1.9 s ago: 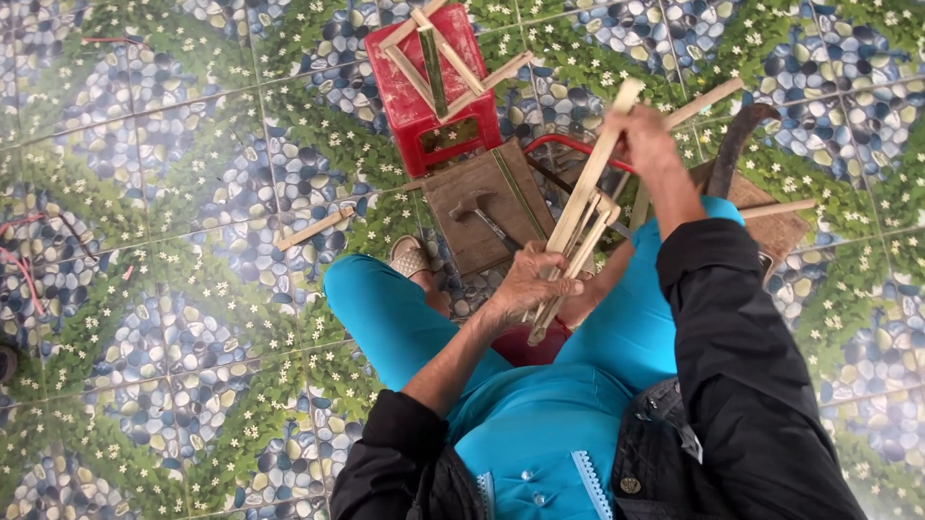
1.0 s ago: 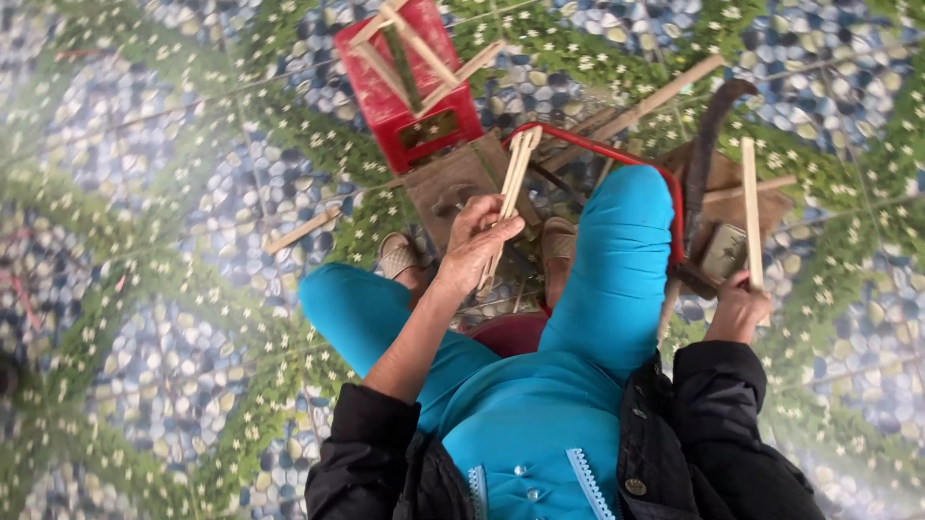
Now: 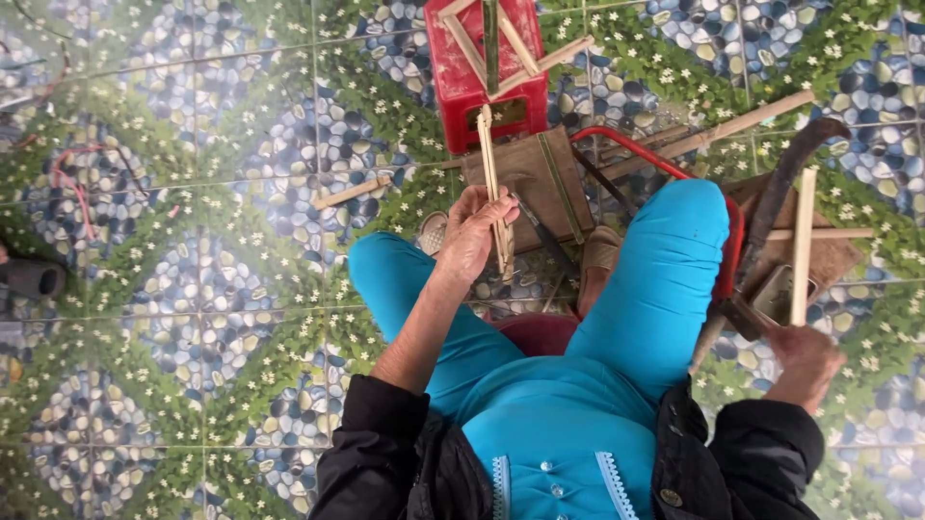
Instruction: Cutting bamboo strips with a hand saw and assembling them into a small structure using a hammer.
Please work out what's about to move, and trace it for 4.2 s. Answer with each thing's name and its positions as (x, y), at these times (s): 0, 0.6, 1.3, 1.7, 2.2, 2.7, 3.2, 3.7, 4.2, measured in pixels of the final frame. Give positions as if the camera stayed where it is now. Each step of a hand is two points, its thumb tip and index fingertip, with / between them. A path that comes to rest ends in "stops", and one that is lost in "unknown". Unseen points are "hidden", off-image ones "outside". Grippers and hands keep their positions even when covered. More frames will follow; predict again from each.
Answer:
claw hammer with black grip: (532, 222) (541, 206) outside outside outside (528, 99) (504, 190) (487, 206) (501, 216)
bamboo strip frame with green side: (494, 191) (457, 181) (442, 181) (434, 194) (429, 190) (426, 193) (443, 194) (439, 190) (430, 176)
bamboo strip frame with green brace: (500, 43) (500, 43) (500, 43) (503, 32) (501, 62) (533, 170) (510, 176) (517, 185) (517, 185)
left hand: (504, 202)/(497, 200) (466, 178)/(464, 178) (445, 182)/(447, 178) (438, 191)/(439, 188) (436, 191)/(437, 188) (432, 194)/(429, 192) (447, 194)/(446, 190) (444, 195)/(447, 188) (443, 186)/(445, 174)
right hand: (773, 323)/(793, 341) (530, 219)/(543, 203) (503, 18)/outside (501, 16)/outside (497, 26)/(503, 11) (518, 133)/(525, 114) (492, 197)/(497, 184) (481, 205)/(485, 196) (500, 211)/(501, 191)

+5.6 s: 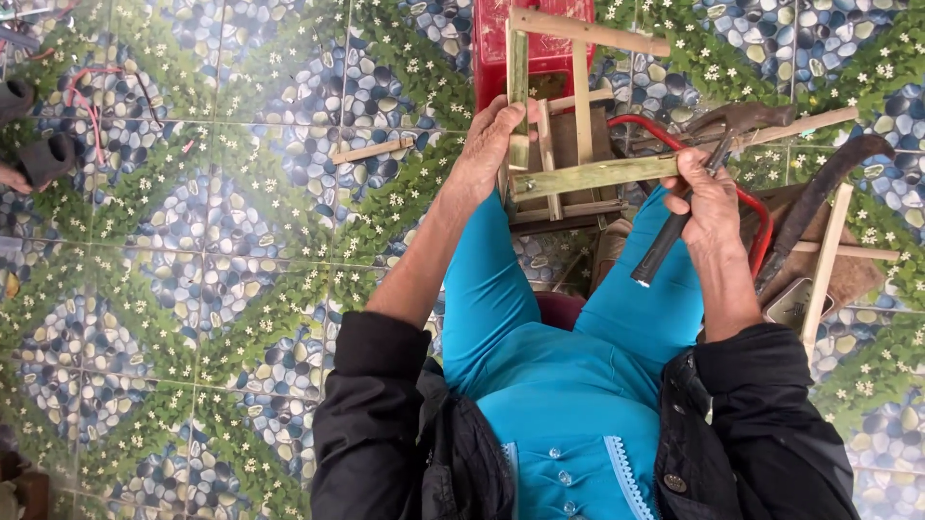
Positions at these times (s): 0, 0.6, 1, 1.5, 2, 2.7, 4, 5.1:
claw hammer with black grip: (697, 188) (695, 180) (685, 159) (684, 158) (681, 154) (699, 147) (699, 172) (620, 251)
bamboo strip frame with green side: (564, 108) (569, 110) (559, 100) (559, 101) (561, 94) (558, 94) (615, 70) (521, 227)
left hand: (524, 103)/(535, 115) (511, 114)/(528, 111) (502, 106)/(519, 102) (504, 109)/(520, 105) (508, 100)/(522, 100) (519, 76)/(489, 58) (615, 33)/outside (508, 243)/(524, 199)
right hand: (685, 152)/(691, 158) (684, 135)/(685, 143) (672, 119)/(674, 125) (672, 120)/(675, 127) (674, 115)/(676, 119) (693, 96)/(702, 109) (714, 117)/(682, 125) (597, 237)/(583, 250)

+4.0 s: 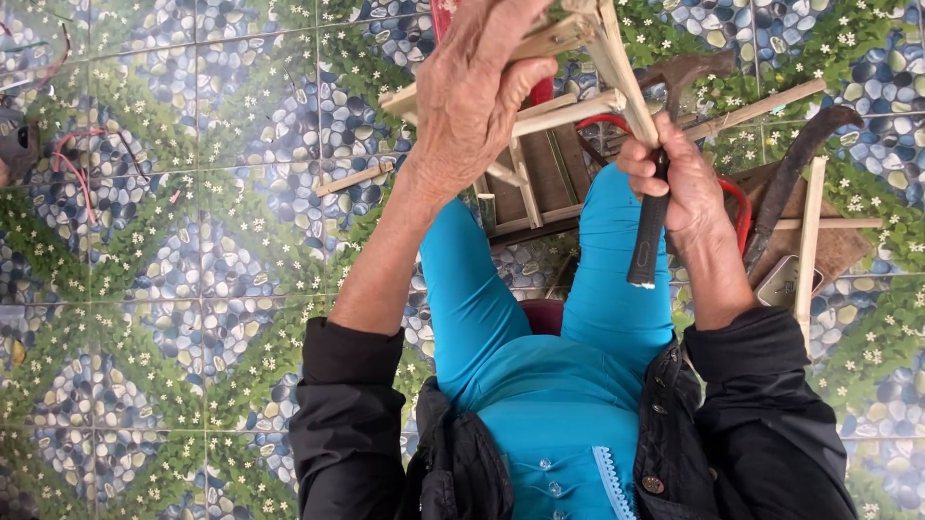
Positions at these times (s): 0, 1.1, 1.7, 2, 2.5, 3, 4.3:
claw hammer with black grip: (659, 170) (586, 260) (525, 210) (518, 197) (540, 81) (529, 76) (564, 254)
bamboo strip frame with green side: (556, 87) (482, 251) (391, 277) (398, 281) (429, 261) (483, 225) (514, 225)
bamboo strip frame with green brace: (528, 176) (528, 176) (528, 176) (518, 168) (540, 65) (508, 53) (521, 105)
left hand: (543, 58)/(518, 4) (470, 268)/(482, 223) (370, 279)/(369, 231) (371, 283)/(371, 244) (391, 234)/(399, 213) (452, 186)/(449, 183) (506, 158)/(502, 171)
right hand: (664, 116)/(637, 127) (562, 249)/(551, 262) (486, 225)/(495, 186) (483, 194)/(491, 184) (504, 78)/(520, 75) (495, 70)/(504, 60) (524, 246)/(530, 231)

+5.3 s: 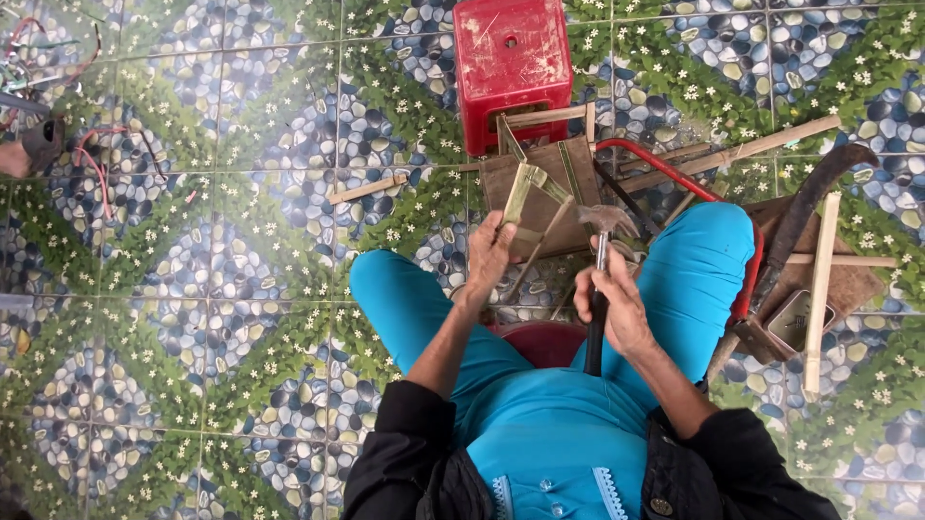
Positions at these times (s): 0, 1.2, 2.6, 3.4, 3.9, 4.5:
claw hammer with black grip: (600, 286) (598, 268) (578, 246) (577, 260) (576, 258) (585, 258)
bamboo strip frame with green side: (532, 224) (507, 261) (513, 259) (510, 264) (508, 263) (466, 249)
left hand: (513, 226)/(517, 225) (523, 214)/(514, 206) (516, 219)/(508, 217) (501, 228)/(498, 219) (504, 250)/(504, 248) (473, 226)/(474, 237)
right hand: (593, 272)/(586, 243) (585, 262)/(580, 249) (567, 241)/(574, 229) (560, 255)/(566, 249) (568, 250)/(567, 243) (576, 257)/(575, 247)

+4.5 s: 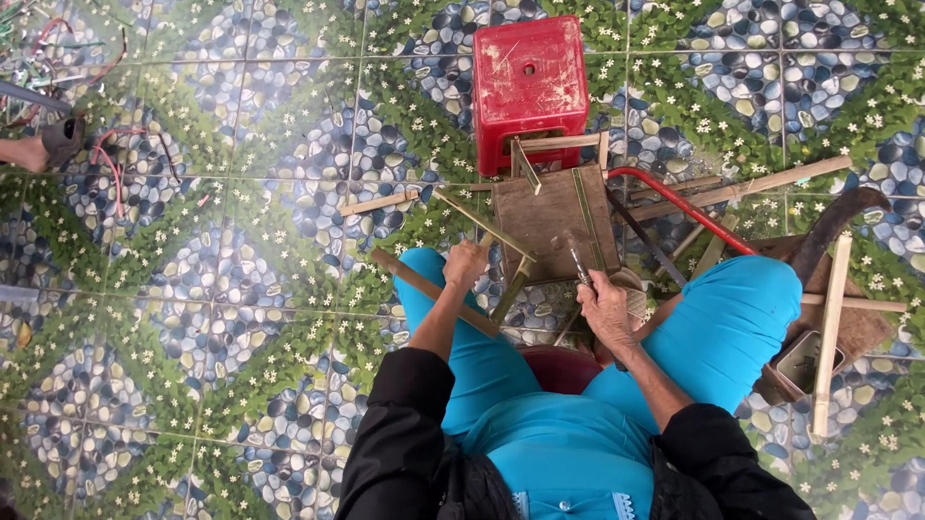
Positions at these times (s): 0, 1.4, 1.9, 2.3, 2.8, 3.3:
claw hammer with black grip: (590, 289) (575, 296) (576, 294) (574, 294) (607, 280) (626, 252)
bamboo strip frame with green side: (471, 270) (470, 258) (470, 258) (470, 261) (477, 246) (477, 231)
left hand: (480, 248)/(480, 258) (481, 240)/(477, 248) (479, 238)/(476, 248) (481, 240)/(477, 251) (491, 230)/(485, 245) (485, 212)/(479, 236)
right hand: (581, 287)/(580, 277) (563, 292)/(566, 276) (564, 290)/(567, 275) (564, 290)/(566, 277) (598, 276)/(595, 266) (611, 246)/(619, 231)

